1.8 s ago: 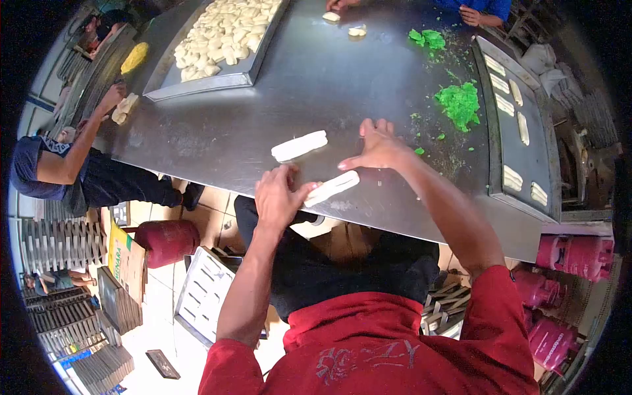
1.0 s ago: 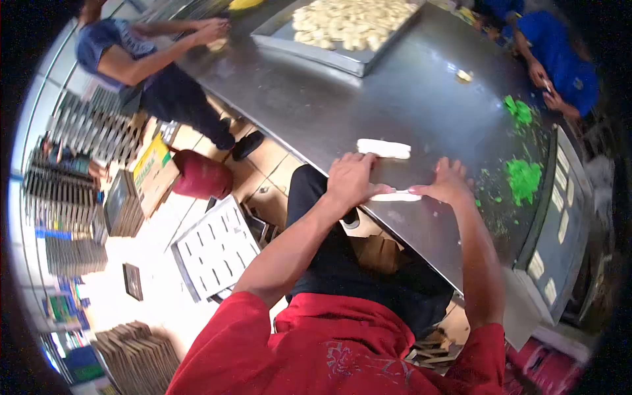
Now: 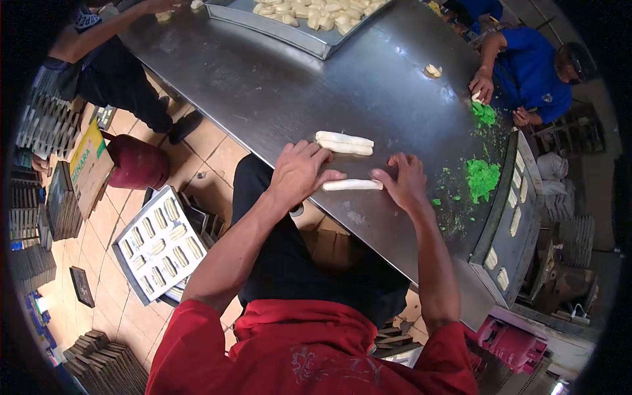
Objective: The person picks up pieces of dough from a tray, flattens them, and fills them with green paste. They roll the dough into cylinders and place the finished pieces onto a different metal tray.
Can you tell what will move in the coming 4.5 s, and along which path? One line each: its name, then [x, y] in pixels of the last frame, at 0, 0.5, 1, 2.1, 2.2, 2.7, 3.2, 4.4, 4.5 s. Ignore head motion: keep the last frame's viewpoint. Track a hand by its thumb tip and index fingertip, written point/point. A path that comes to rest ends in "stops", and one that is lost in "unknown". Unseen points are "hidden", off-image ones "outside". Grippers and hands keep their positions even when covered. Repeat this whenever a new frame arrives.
rolled dough strip: [353, 185] [353, 131] [344, 127] [351, 135] [350, 134] [383, 129] [531, 203] [499, 218] [500, 220]
joined pair of dough strips: [345, 143] [345, 143] [345, 143] [348, 146] [347, 145] [372, 135] [517, 199] [497, 220] [498, 223]
left hand: [340, 179]/[326, 159] [330, 136]/[330, 125] [323, 127]/[321, 120] [338, 162]/[340, 121] [338, 167]/[340, 118] [325, 114]/[322, 114] [420, 132]/[412, 128] [353, 145]/[347, 135] [351, 144]/[344, 133]
right hand: [376, 174]/[395, 166] [384, 144]/[384, 134] [376, 138]/[375, 130] [365, 154]/[364, 131] [368, 156]/[369, 133] [386, 128]/[380, 121] [523, 194]/[515, 182] [492, 226]/[498, 210] [493, 225]/[499, 209]

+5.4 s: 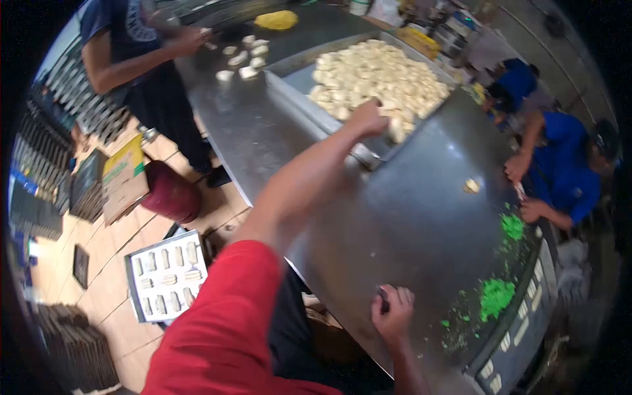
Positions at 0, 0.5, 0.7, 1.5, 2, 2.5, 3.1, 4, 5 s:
piece of pale dough: hidden hidden hidden [365, 276] [374, 290] [409, 300] [439, 324] [449, 342] [478, 321]
piece of pale dough: hidden hidden hidden [356, 261] [359, 267] [361, 240] stops
piece of pale dough: hidden hidden hidden [381, 215] [342, 215] stops
left hand: [387, 121]/[378, 106] [378, 122]/[371, 122] [388, 124]/[381, 124] [389, 230]/[377, 218] [361, 273]/[352, 258] [413, 306]/[408, 286] [436, 321]/[436, 304] [461, 342]/[459, 328] [405, 307]/[404, 290]
right hand: [380, 298]/[384, 288] [380, 296]/[384, 289] [380, 296]/[383, 289] [377, 260]/[388, 255] [361, 295]/[375, 287] [411, 310]/[417, 290] [433, 333]/[440, 317] [440, 356]/[452, 339] [474, 325]/[479, 318]

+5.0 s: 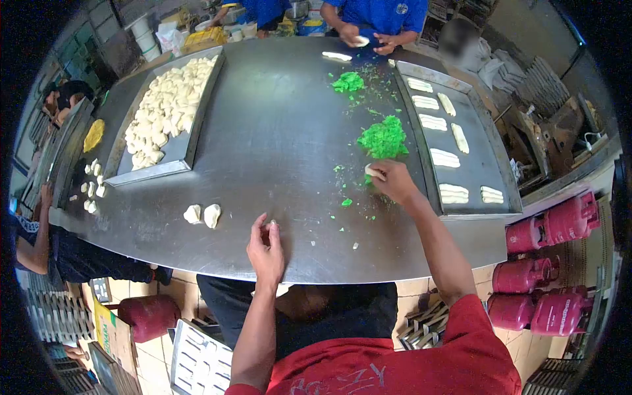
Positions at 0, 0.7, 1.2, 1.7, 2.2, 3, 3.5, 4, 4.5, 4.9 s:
piece of pale dough: [374, 172] [350, 191] [302, 221] [301, 210] [301, 218] [270, 246] [268, 248] [265, 249] [262, 251] [259, 248]
left hand: [273, 226]/[264, 216] [271, 227]/[264, 218] [258, 222]/[289, 217] [256, 224]/[263, 203] [301, 226]/[288, 204] [255, 241]/[252, 237] [239, 251]/[221, 251] [240, 253]/[221, 252] [247, 263]/[222, 250] [246, 258]/[224, 249]
right hand: [374, 178]/[372, 169] [346, 197]/[346, 186] [287, 224]/[287, 214] [299, 213]/[292, 203] [311, 226]/[302, 205] [258, 251]/[257, 224] [273, 222]/[292, 188] [273, 234]/[279, 202] [276, 240]/[274, 196] [270, 235]/[275, 188]

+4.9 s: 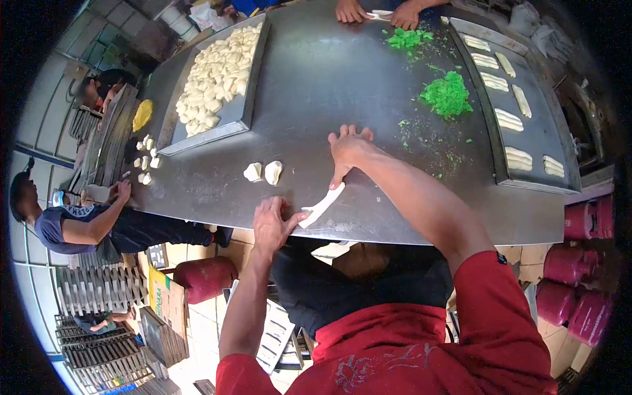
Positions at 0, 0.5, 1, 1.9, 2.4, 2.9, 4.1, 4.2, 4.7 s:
piece of pale dough: [322, 205] [325, 205] [322, 200] [296, 191] stops
piece of pale dough: [274, 172] [274, 172] [274, 172] [274, 172] [278, 173] [352, 179] [435, 112] [444, 113] [386, 171]
left hand: [308, 215]/[285, 206] [315, 207]/[288, 199] [302, 204]/[278, 197] [269, 209]/[264, 197] [276, 213]/[282, 211] [333, 179]/[338, 169] [356, 188]/[350, 178] [353, 188]/[348, 180] [344, 166]/[379, 165]
right hand: [334, 191]/[338, 143] [325, 202]/[327, 156] [324, 183]/[332, 155] [305, 176]/[294, 172] [276, 186]/[262, 173] [354, 186]/[357, 172] [436, 109]/[435, 109] [443, 109]/[440, 110] [391, 165]/[379, 155]

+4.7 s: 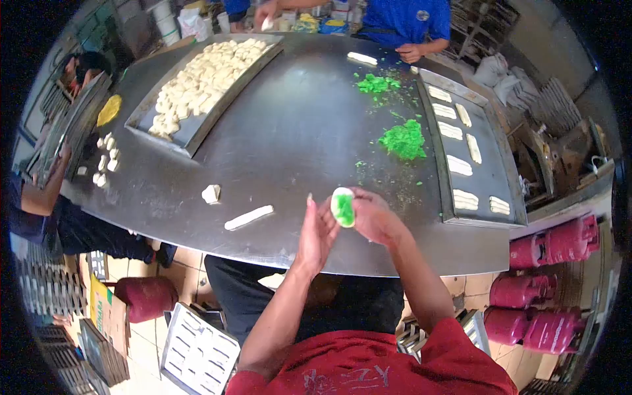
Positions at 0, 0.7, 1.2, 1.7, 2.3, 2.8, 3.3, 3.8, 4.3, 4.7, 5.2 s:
piece of pale dough: [249, 217] [249, 217] [249, 217] [249, 217] [249, 217] [249, 217] [249, 217] [249, 217] [249, 217] [249, 217] [276, 223]
piece of pale dough: [343, 206] [305, 216] [319, 215] [309, 233] [296, 244] [301, 238] [292, 239] [291, 239] [287, 236] stops
left hand: [306, 198]/[337, 200] [274, 200]/[300, 197] [317, 216]/[310, 198] [307, 228]/[299, 214] [276, 242]/[259, 234] [296, 239]/[264, 227] [282, 244]/[257, 232] [277, 242]/[253, 235] [267, 241]/[248, 234] [233, 229]/[218, 213] [256, 243]/[252, 236]
right hand: [350, 201]/[339, 191] [316, 217]/[305, 204] [332, 223]/[325, 200] [306, 224]/[305, 208] [301, 231]/[314, 195] [309, 231]/[314, 193] [305, 225]/[316, 184] [300, 232]/[309, 195] [298, 223]/[309, 195] [276, 208]/[275, 199] [301, 213]/[295, 208]

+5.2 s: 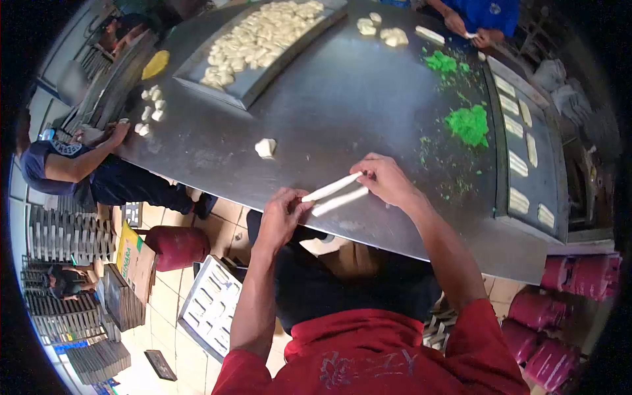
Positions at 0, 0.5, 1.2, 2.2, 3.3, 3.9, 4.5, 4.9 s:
piece of pale dough: [332, 187] [337, 194] [326, 169] stops
piece of pale dough: [340, 201] [342, 200] [328, 177] stops
piece of pale dough: [266, 148] [266, 148] [266, 148] [374, 184] [354, 181] [338, 199] [483, 124] [467, 133]
left hand: [309, 204]/[306, 196] [319, 215]/[311, 198] [272, 159]/[247, 150] [376, 177]/[376, 165] [340, 167]/[364, 167] [324, 173]/[348, 185] [371, 193]/[363, 177] [374, 191]/[365, 177]
right hand: [361, 180]/[355, 174] [374, 189]/[363, 183] [366, 166]/[358, 147] [390, 173]/[390, 158] [374, 204]/[371, 182] [354, 213]/[355, 190] [479, 136]/[477, 127] [470, 138]/[467, 132]

